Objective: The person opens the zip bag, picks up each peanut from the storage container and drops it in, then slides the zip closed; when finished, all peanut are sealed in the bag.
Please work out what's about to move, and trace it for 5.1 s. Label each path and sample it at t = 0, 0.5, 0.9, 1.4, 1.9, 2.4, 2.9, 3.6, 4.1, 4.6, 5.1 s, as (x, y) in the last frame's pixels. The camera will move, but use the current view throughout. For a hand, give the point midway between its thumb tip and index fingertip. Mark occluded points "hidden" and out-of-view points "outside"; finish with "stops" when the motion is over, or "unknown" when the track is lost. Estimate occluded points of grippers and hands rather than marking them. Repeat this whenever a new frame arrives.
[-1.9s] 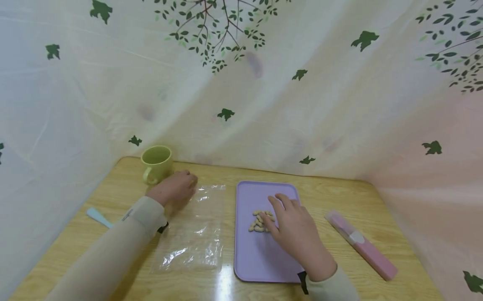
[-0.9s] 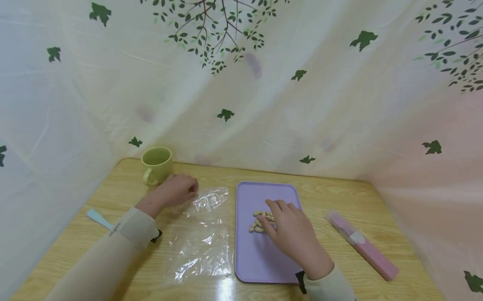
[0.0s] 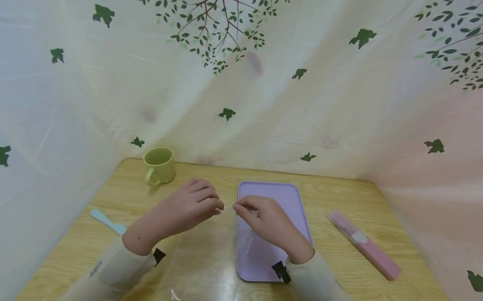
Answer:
clear plastic zip bag: (211, 253) (211, 253) (213, 256) (214, 255) (213, 244) (209, 230) (204, 227) (200, 224) stops
left hand: (220, 209) (223, 209) (226, 213) (226, 218) (217, 227) (205, 210) (213, 202) (216, 199) (217, 202) stops
right hand: (233, 208) (233, 215) (232, 217) (236, 212) (248, 201) (250, 204) (240, 220) (269, 199) (276, 209) (271, 213) (270, 216)

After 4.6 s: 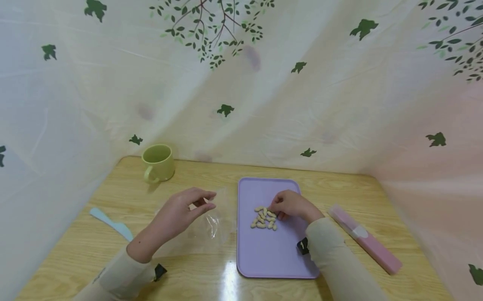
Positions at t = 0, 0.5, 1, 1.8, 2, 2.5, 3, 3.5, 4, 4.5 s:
peanut in shell: (269, 210) (269, 211) (268, 202) (232, 210) (229, 213) (231, 213) hidden hidden hidden hidden
right hand: (272, 211) (271, 213) (270, 205) (234, 214) (232, 216) (233, 215) (254, 200) (272, 202) (274, 215) (272, 217)

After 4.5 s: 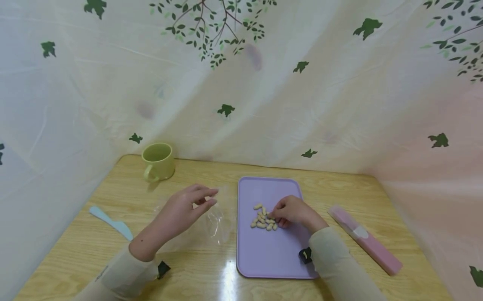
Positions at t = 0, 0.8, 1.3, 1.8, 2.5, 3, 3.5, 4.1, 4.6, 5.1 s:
peanut in shell: (269, 216) (271, 212) (258, 199) (235, 205) (231, 212) hidden hidden hidden hidden hidden
right hand: (272, 217) (274, 215) (259, 204) (237, 211) (234, 213) (254, 200) (268, 200) (265, 211) (265, 213) (264, 202)

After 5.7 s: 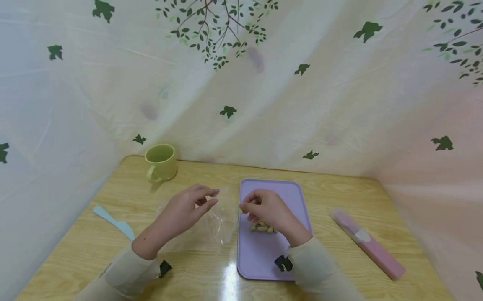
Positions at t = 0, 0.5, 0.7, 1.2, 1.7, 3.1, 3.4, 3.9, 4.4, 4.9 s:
peanut in shell: (241, 207) (232, 211) (232, 212) hidden hidden hidden hidden hidden hidden hidden
peanut in shell: (259, 208) (259, 208) (259, 208) (259, 208) (259, 208) (257, 208) (257, 208) (256, 202) (241, 202) (231, 210)
right hand: (242, 207) (234, 211) (234, 212) (243, 204) (263, 202) (259, 209) (259, 209) (258, 200) (242, 200) (235, 210)

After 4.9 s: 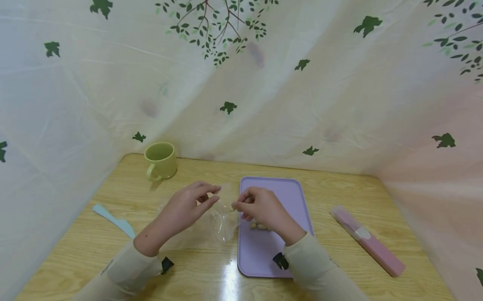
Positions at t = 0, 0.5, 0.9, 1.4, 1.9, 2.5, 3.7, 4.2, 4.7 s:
peanut in shell: (271, 220) (271, 220) (271, 220) (271, 220) (271, 220) (269, 221) (238, 203) hidden hidden
right hand: (236, 206) (236, 207) (245, 197) (271, 192) (276, 220) (273, 224) (240, 204) (240, 202) (262, 193)

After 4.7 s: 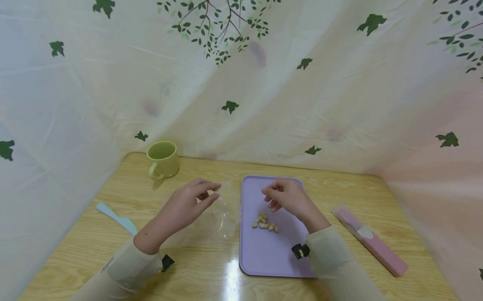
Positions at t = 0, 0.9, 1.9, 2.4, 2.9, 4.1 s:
peanut in shell: (263, 216) (262, 216) (246, 198) (236, 207) hidden hidden
right hand: (263, 193) (264, 219) (247, 201) (237, 208) (250, 199) (261, 222)

